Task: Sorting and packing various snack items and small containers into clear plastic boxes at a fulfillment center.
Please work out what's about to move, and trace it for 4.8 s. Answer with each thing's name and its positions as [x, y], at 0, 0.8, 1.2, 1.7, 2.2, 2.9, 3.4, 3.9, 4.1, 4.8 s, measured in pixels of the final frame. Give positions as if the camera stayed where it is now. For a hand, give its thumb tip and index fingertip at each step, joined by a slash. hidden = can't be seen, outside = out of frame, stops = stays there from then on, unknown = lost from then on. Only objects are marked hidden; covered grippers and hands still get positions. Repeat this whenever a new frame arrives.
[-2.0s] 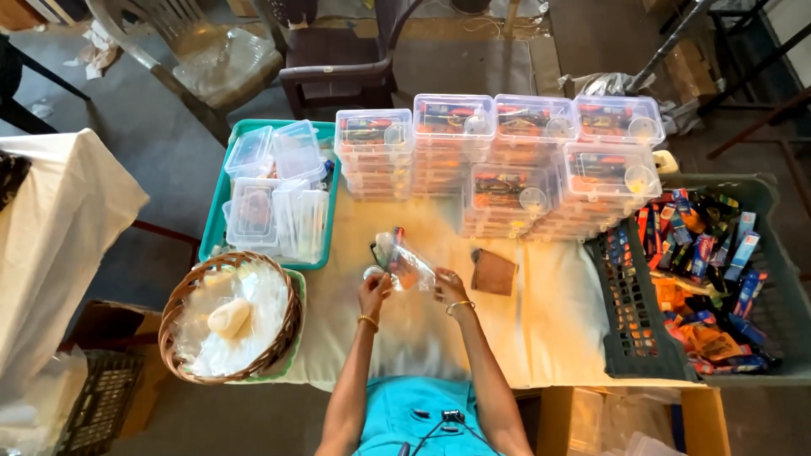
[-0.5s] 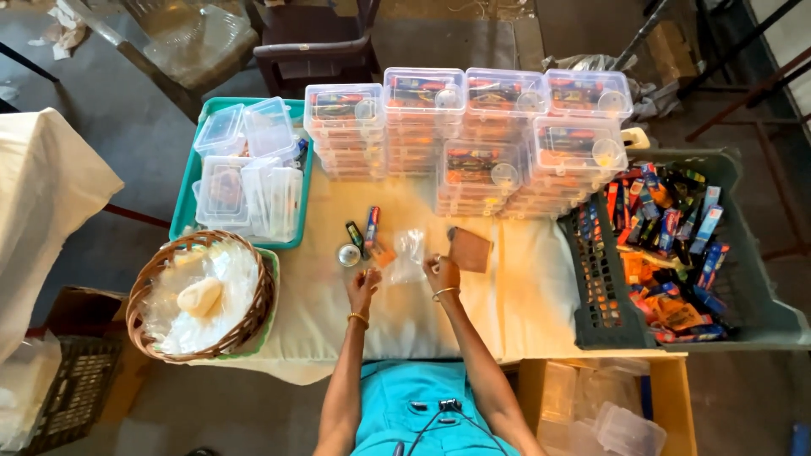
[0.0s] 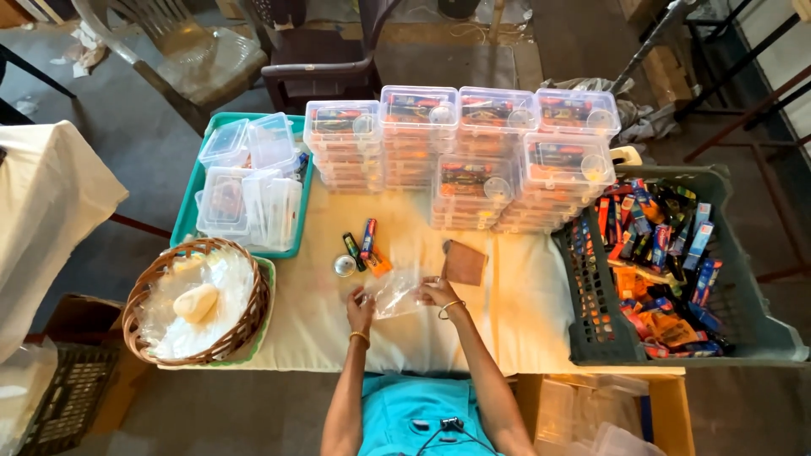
small clear plastic bag: [395, 294] [392, 280] [385, 273] [394, 285] [393, 288] [393, 280] [369, 278] [319, 275] [320, 282] [340, 272]
red and blue mini carton: [369, 237] [369, 237] [369, 237] [369, 237] [369, 237] [369, 237] [369, 237] [369, 237] [369, 237] [400, 252]
left hand: [372, 291]/[362, 283] [362, 276]/[360, 267] [356, 273]/[362, 271] [363, 270]/[364, 262] [362, 268]/[368, 256] [354, 266]/[365, 259] [351, 260]/[380, 257] [300, 265]/[312, 261] [300, 272]/[312, 266] [314, 263]/[329, 256]
right hand: [419, 285]/[418, 282] [423, 265]/[401, 270] [402, 278]/[389, 273] [394, 280]/[380, 264] [387, 279]/[379, 267] [378, 282]/[383, 249] [361, 288]/[356, 265] [374, 283]/[372, 279] [376, 271]/[370, 250] [425, 259]/[429, 253]

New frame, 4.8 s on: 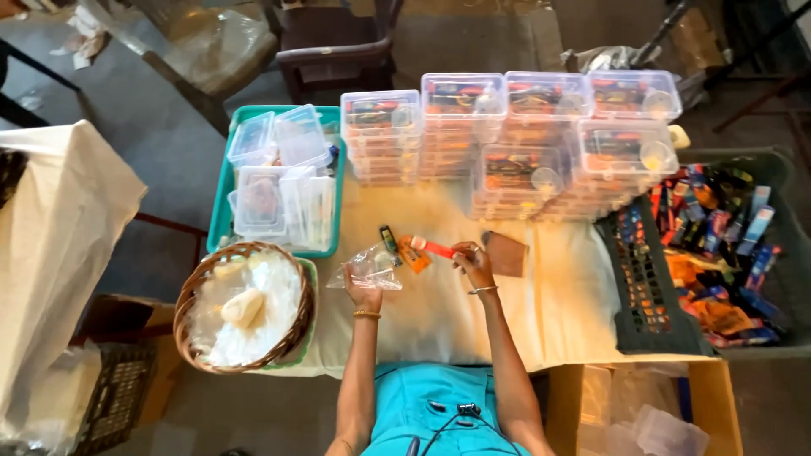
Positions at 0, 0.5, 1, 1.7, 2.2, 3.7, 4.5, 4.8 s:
small clear plastic bag: [369, 270] [399, 267] [411, 260] [434, 261] [423, 272] [421, 277] [385, 275] [390, 270]
red and blue mini carton: [433, 248] [431, 257] [428, 250] [445, 239] [429, 261] [418, 261] [368, 260] [379, 256]
left hand: [343, 263]/[356, 255] [375, 257]/[402, 243] [386, 257]/[404, 243] [413, 275]/[415, 270] [395, 261]/[403, 258] [401, 264]/[402, 264] [353, 273]/[356, 275] [366, 265]/[367, 268]
right hand: [456, 252]/[459, 245] [435, 266]/[441, 252] [435, 262]/[445, 249] [450, 245]/[460, 235] [438, 269]/[442, 253] [432, 269]/[445, 252] [414, 276]/[414, 270] [424, 284]/[424, 276]

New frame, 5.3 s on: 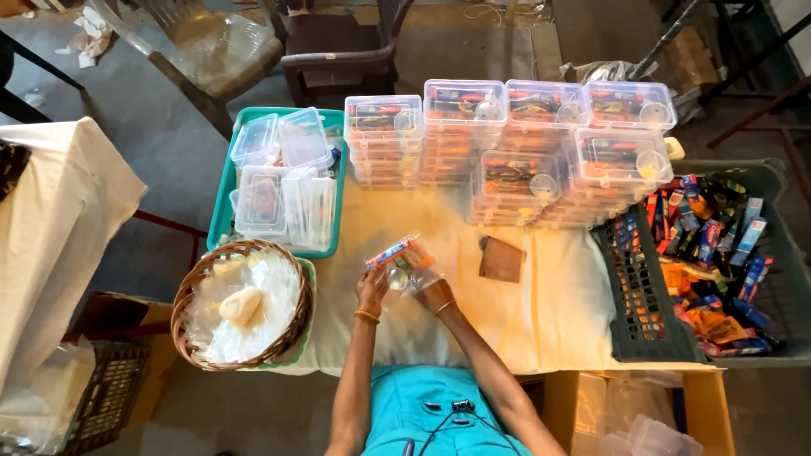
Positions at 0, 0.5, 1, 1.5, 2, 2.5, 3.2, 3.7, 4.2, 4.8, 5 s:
small clear plastic bag: [405, 266] [405, 266] [408, 264] [404, 266] [406, 271] [422, 273] [400, 263] [395, 270] [411, 267] stops
red and blue mini carton: [392, 251] [388, 252] [392, 250] [389, 251] [394, 254] [410, 254] [380, 251] [380, 260] [396, 254] stops
black and green sachet: [432, 256] [449, 264] [459, 260] [458, 232] [439, 256] [429, 263] [385, 262] [383, 269] [400, 264] stops
orange sachet: [417, 257] [417, 257] [417, 257] [417, 257] [417, 257] [417, 257] [417, 257] [424, 255] [489, 231] [447, 256] [441, 267]
left hand: [376, 262]/[377, 263] [375, 262]/[377, 261] [379, 261]/[385, 256] [375, 261]/[379, 261] [380, 263]/[382, 263] [398, 263]/[398, 259] [377, 267]/[374, 262] [376, 275]/[374, 270] [395, 271]/[391, 266] stops
right hand: [420, 283]/[420, 273] [444, 262]/[445, 256] [452, 256]/[459, 248] [474, 244]/[484, 238] [463, 247]/[467, 243] [448, 252]/[454, 250] [443, 257]/[444, 255] [427, 265]/[436, 261] [485, 243]/[497, 238] [463, 241]/[463, 241] [453, 243]/[453, 244]

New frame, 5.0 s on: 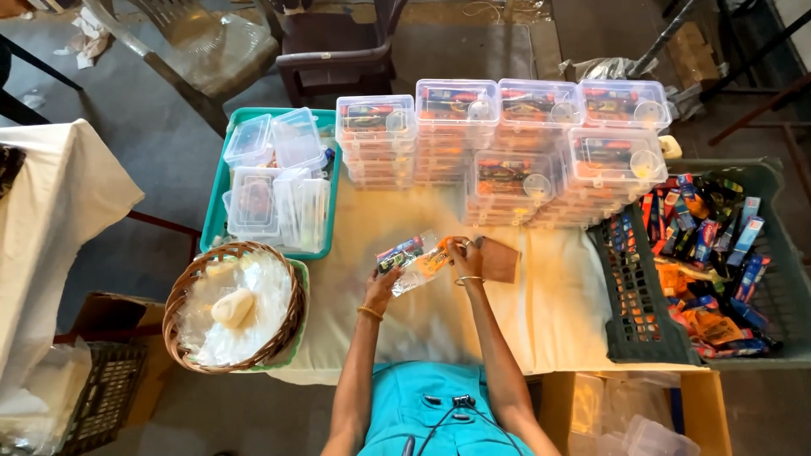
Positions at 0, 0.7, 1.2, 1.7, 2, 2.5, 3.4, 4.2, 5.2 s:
small clear plastic bag: [411, 265] [412, 265] [407, 264] [408, 263] [408, 263] [423, 260] [438, 252] [419, 260] [414, 262]
red and blue mini carton: [399, 250] [400, 249] [402, 249] [402, 249] [403, 249] [427, 249] [453, 248] [436, 253] [427, 255]
black and green sachet: [399, 260] [400, 258] [401, 257] [400, 256] [403, 256] hidden hidden [423, 261] [414, 261]
orange sachet: [435, 260] [423, 269] [418, 268] [414, 268] [408, 269] [413, 268] [433, 255] [408, 263] [399, 264]
right hand: [450, 238]/[450, 239] [438, 258]/[438, 256] [434, 258]/[435, 257] [435, 246]/[424, 261] [430, 253]/[421, 265] [433, 272]/[442, 227] [436, 254]/[442, 245] [428, 265]/[430, 249] [432, 254]/[433, 240]

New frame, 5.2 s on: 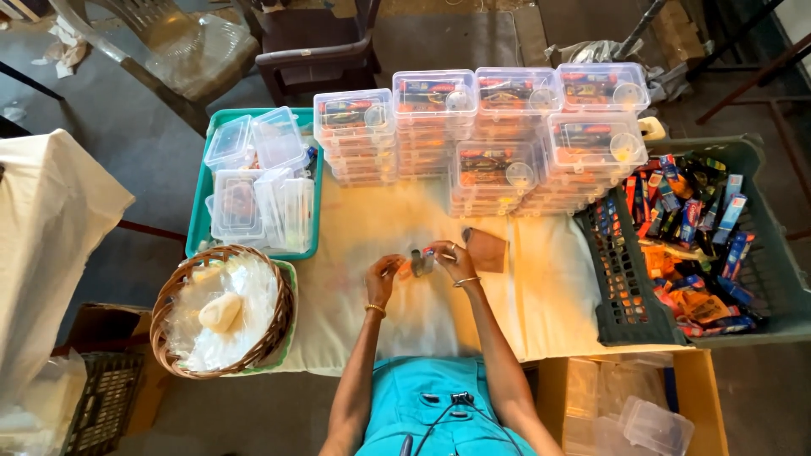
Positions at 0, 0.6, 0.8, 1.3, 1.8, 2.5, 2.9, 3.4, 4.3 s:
left hand: [397, 262]/[400, 256] [396, 259]/[397, 252] [394, 258]/[396, 253] [373, 250]/[371, 248] [388, 255]/[376, 246] [389, 257]/[388, 247] [389, 257]/[387, 251] [389, 254]/[390, 253] [398, 289]/[401, 277]
right hand: [435, 254]/[435, 240] [438, 254]/[436, 249] [441, 253]/[438, 250] [439, 254]/[437, 251] [441, 254]/[438, 250] [434, 254]/[436, 247] [435, 261]/[437, 246] [439, 256]/[441, 250] [450, 275]/[448, 275]

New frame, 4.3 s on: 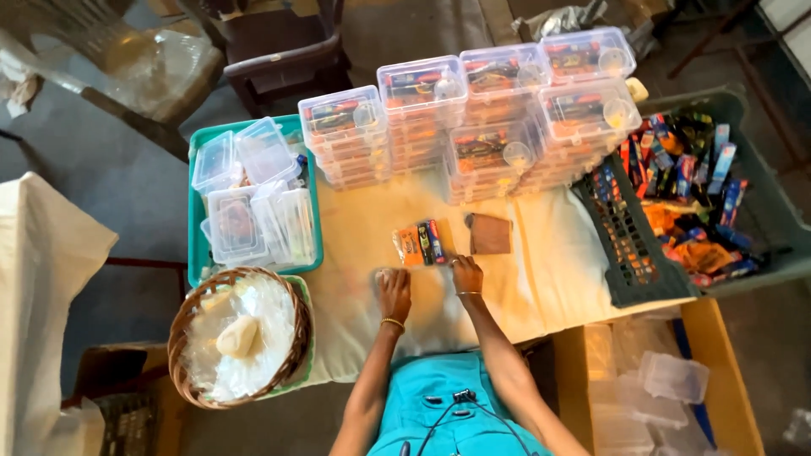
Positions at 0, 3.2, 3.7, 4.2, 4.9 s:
small round silver-lidded container: [380, 276] [380, 276] [344, 290] [342, 275] [342, 275]
clear plastic box with hinged lid: hidden hidden [508, 251] [380, 244] [385, 245]
left hand: [405, 285]/[406, 273] [401, 310]/[380, 294] [383, 273]/[363, 264] [369, 250]/[382, 236] [369, 259]/[383, 238]

